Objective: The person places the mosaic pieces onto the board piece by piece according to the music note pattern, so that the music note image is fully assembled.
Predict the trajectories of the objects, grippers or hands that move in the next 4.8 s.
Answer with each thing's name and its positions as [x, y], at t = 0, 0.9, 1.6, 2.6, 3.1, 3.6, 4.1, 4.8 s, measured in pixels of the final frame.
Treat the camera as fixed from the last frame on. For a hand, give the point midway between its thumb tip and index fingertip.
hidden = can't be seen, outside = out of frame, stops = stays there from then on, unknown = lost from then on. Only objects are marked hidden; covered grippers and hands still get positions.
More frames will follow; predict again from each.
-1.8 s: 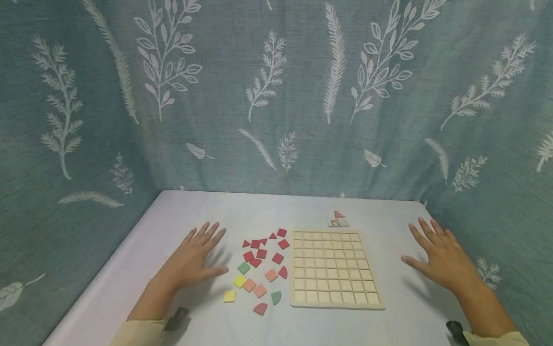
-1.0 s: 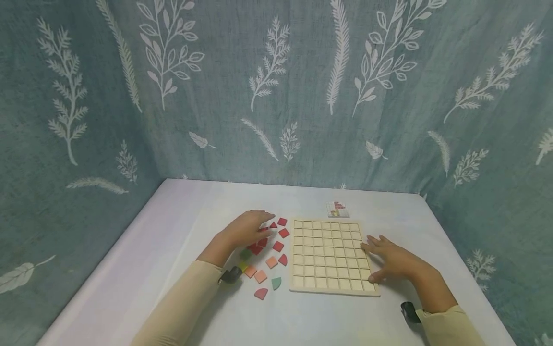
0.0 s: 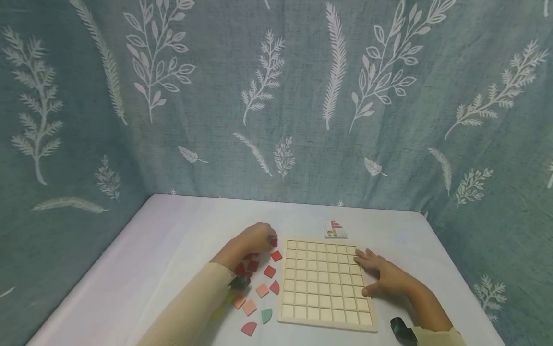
red square tile: [274, 242] [277, 238] [307, 241] [318, 245] stops
red triangle tile: hidden hidden hidden hidden hidden [265, 244] [276, 234] hidden
left hand: [267, 244] [272, 240] [302, 243] [312, 246] [295, 238] [259, 240] [273, 239] [322, 244]

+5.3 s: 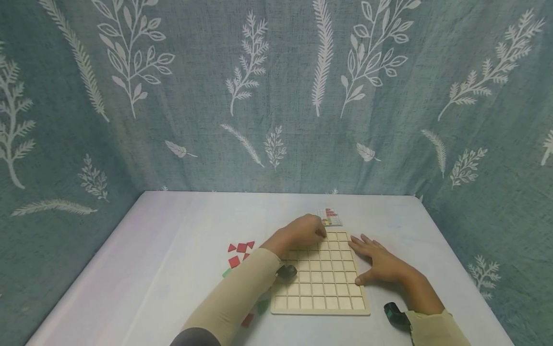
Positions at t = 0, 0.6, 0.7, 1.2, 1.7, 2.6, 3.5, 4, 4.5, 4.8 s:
red square tile: [268, 247] [268, 247] [268, 247] [268, 247] [269, 246] [295, 240] [315, 244] stops
left hand: [317, 236] [314, 237] [312, 236] [278, 230] [264, 245] [290, 241] [308, 245] [302, 245] [275, 251] [262, 263]

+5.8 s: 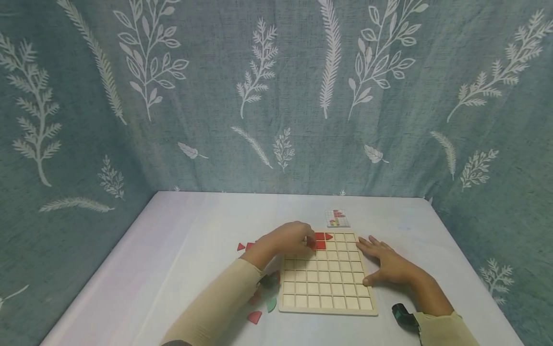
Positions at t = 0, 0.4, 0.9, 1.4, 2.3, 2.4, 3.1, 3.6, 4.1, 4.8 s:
red square tile: [309, 243] [329, 241] [334, 245] stops
red triangle tile: [259, 243] [259, 243] [259, 243] [259, 243] [258, 240] [258, 240] [270, 235] [300, 231] [332, 236] [343, 246]
left hand: [305, 247] [326, 244] [328, 246] [320, 246] [258, 237] [256, 240] [266, 237] [296, 232] [327, 240] [335, 246]

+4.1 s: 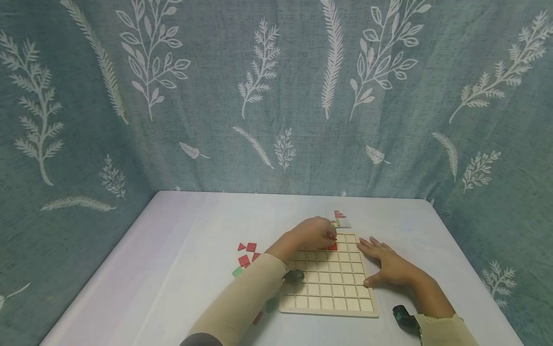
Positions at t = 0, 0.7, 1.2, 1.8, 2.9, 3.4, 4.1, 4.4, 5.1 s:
red triangle tile: [333, 236] [344, 247] stops
red square tile: [251, 247] [251, 247] [251, 247] [251, 247] [252, 247] [269, 240] [318, 246] [326, 253] [323, 256]
left hand: [327, 241] [336, 247] [334, 247] [308, 242] [249, 250] [265, 242] [312, 251] [319, 257] [316, 259]

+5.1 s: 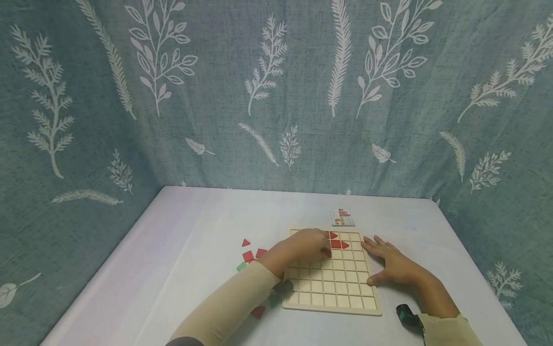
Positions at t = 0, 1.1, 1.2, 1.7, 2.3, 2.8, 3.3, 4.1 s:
red square tile: [261, 253] [261, 253] [262, 253] [272, 248] [311, 247] [337, 247] [338, 254] [336, 254]
left hand: [320, 256] [261, 252] [258, 254] [266, 255] [306, 249] [329, 251] [333, 256] [308, 248]

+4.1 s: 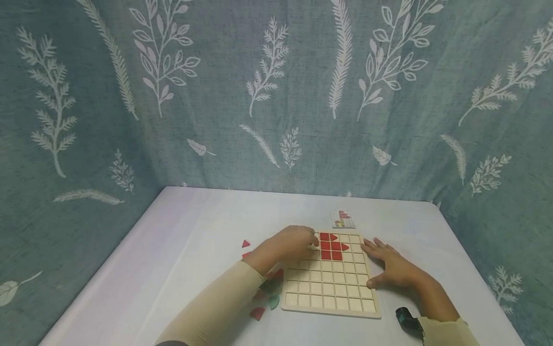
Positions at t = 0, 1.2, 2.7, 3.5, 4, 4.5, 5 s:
red square tile: [245, 256] [250, 254] [337, 252] [349, 256] stops
left hand: [308, 250] [245, 257] [333, 253] [343, 256] [341, 255] [304, 241] [256, 240]

